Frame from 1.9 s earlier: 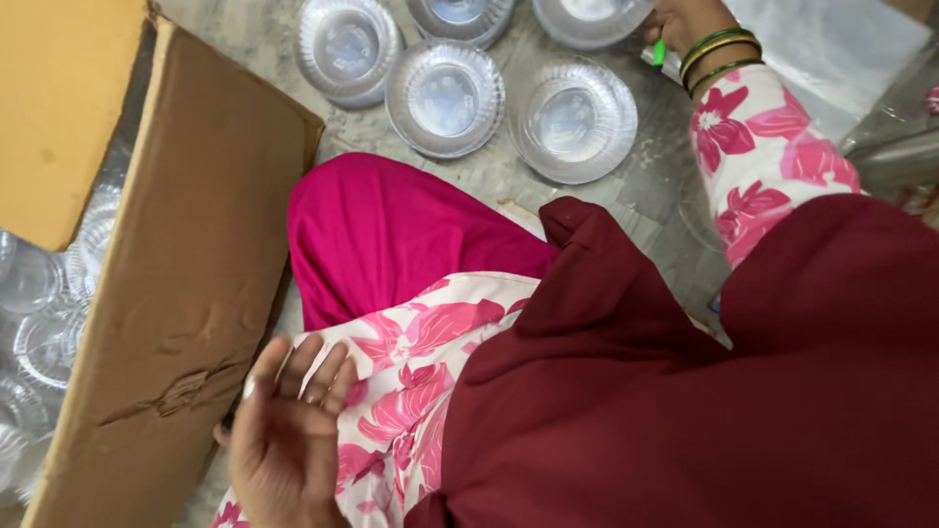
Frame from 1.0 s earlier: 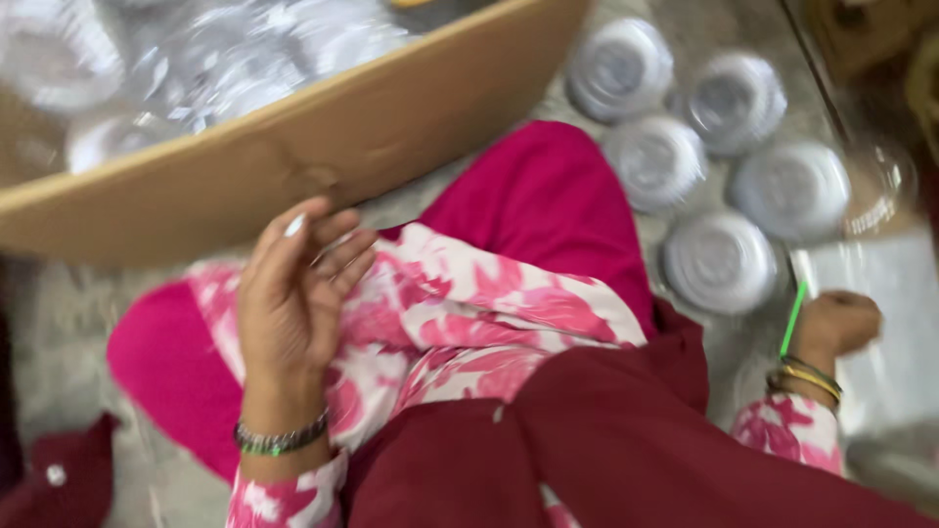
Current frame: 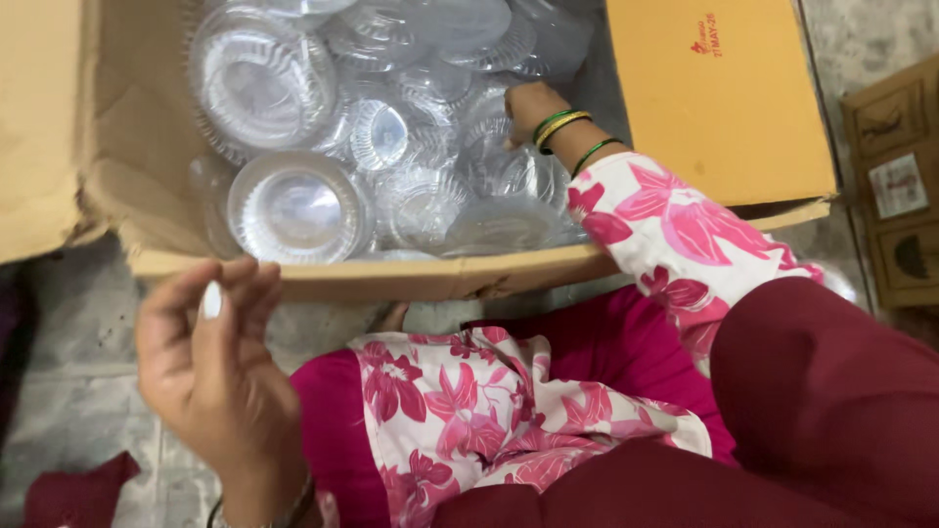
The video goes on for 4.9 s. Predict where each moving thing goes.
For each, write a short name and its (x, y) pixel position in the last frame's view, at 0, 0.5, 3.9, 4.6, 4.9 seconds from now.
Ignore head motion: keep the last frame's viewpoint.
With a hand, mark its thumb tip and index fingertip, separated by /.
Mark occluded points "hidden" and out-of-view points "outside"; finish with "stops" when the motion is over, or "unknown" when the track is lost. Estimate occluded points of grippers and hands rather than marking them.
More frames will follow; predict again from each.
left hand: (215, 300)/(209, 276) (387, 143)/(322, 99) (290, 29)/(280, 21) (291, 45)/(262, 22) (237, 4)/outside
right hand: (506, 143)/(504, 109) (472, 52)/(466, 57) (439, 110)/(435, 64) (491, 13)/(487, 9) (455, 41)/(418, 32)

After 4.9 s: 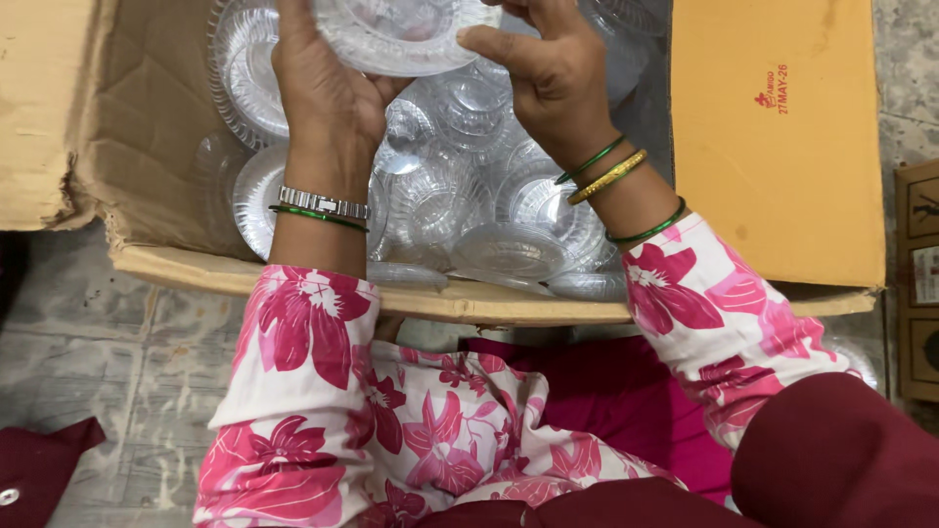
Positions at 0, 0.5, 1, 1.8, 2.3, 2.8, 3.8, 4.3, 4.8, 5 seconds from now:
bunch of clear fluted plastic plates: (403, 23) (386, 11) outside outside hidden hidden hidden hidden hidden outside
clear fluted plastic plate: hidden hidden (470, 90) (603, 203) (697, 284) (698, 407) outside outside hidden hidden
right hand: (508, 42)/(470, 27) (497, 113)/(532, 80) (538, 77)/(544, 35) outside (781, 396)/(802, 385) (770, 506)/(797, 503) unknown

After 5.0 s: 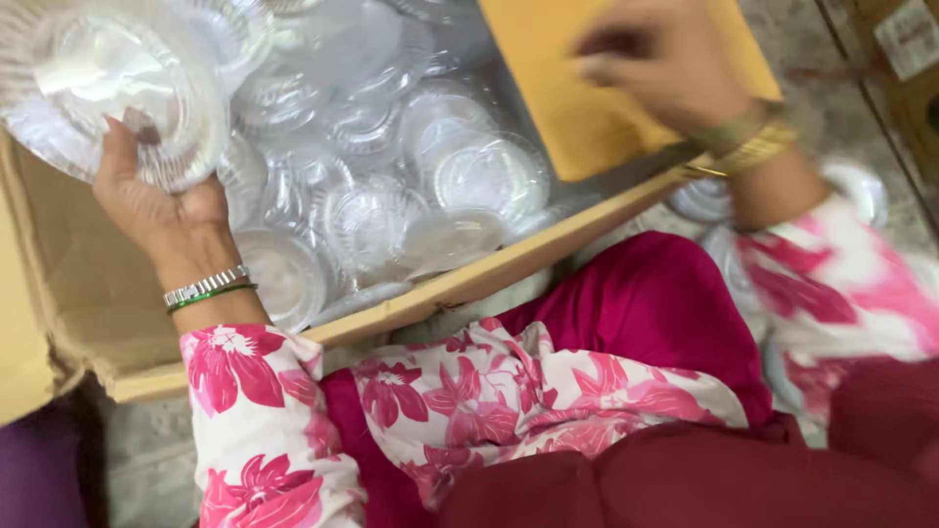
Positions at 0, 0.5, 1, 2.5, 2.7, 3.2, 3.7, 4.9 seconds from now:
bunch of clear fluted plastic plates: (114, 81) (226, 90) (279, 76) (270, 60) (264, 61) (316, 79) (325, 94) (313, 86)
left hand: (96, 119)/(107, 94) (172, 90)/(184, 77) (259, 102)/(240, 96) (226, 81)/(224, 87) (225, 81)/(227, 86) (240, 78)/(229, 74) (247, 71)/(254, 71) (228, 76)/(242, 65)
right hand: (592, 80)/(588, 68) (505, 177)/(495, 159) outside (456, 117)/(450, 118) (443, 49)/(427, 40) (429, 87)/(418, 88) (419, 55)/(414, 61) (406, 27)/(397, 36)

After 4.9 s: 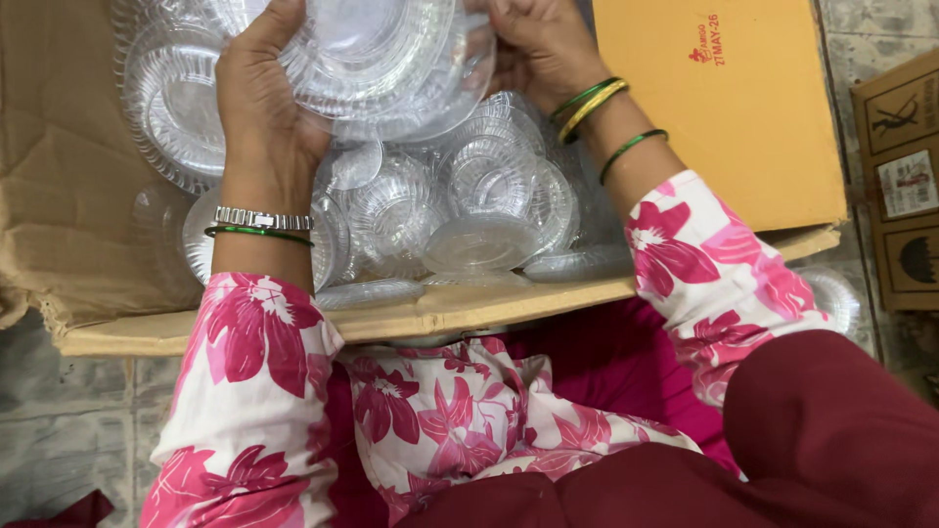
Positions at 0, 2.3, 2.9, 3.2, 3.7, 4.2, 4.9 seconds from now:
bunch of clear fluted plastic plates: (374, 41) (356, 45) outside (366, 33) (345, 33) (323, 32) outside
clear fluted plastic plate: hidden hidden (464, 66) (455, 33) hidden hidden hidden
clear fluted plastic plate: hidden hidden hidden hidden hidden (494, 169) (480, 61)
left hand: outside outside outside (283, 10)/outside unknown
right hand: (493, 15)/(478, 20) (454, 98)/(450, 112) (517, 25)/(520, 25) outside/(516, 1) (462, 208)/(469, 199) (499, 135)/(498, 126) (528, 30)/(533, 26)

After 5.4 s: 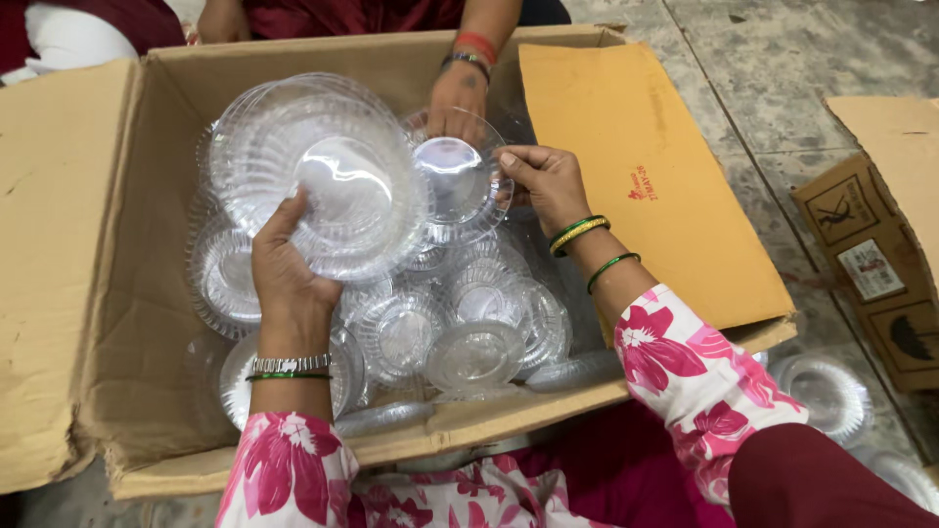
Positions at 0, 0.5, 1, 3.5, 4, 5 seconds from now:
bunch of clear fluted plastic plates: (323, 179) (336, 195) (348, 210) (339, 209) (315, 174) (347, 218)
clear fluted plastic plate: hidden hidden hidden (457, 277) (466, 217) hidden
right hand: (505, 156)/(495, 155) (465, 286)/(450, 263) (483, 213)/(486, 209) (486, 232)/(482, 220) (502, 179)/(499, 176) (480, 283)/(478, 273)

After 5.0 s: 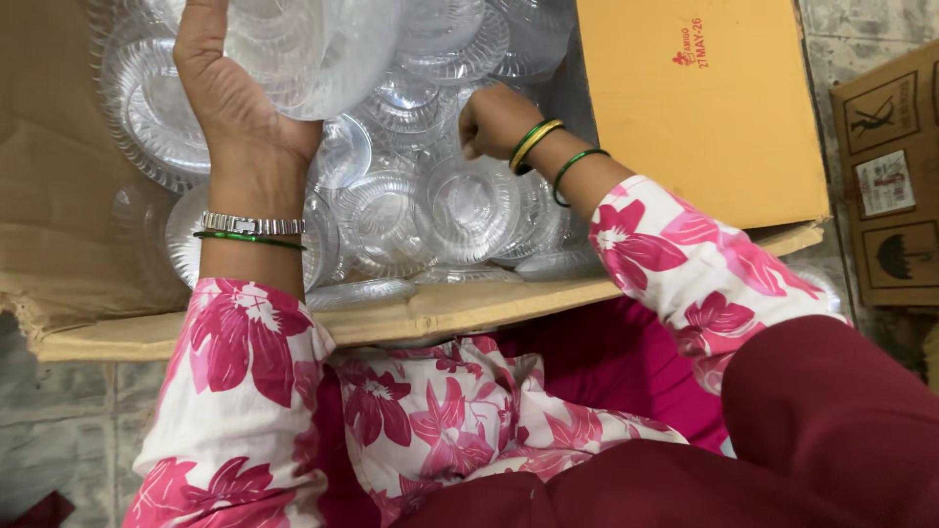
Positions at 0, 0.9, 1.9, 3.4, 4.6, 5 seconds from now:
bunch of clear fluted plastic plates: (308, 37) (300, 33) (360, 29) (361, 41) outside outside
left hand: outside outside (269, 10)/(279, 1) outside (320, 7)/outside outside
right hand: (471, 156)/(469, 144) (460, 175)/(458, 151) outside (444, 138)/(439, 119) outside (464, 167)/(435, 112)

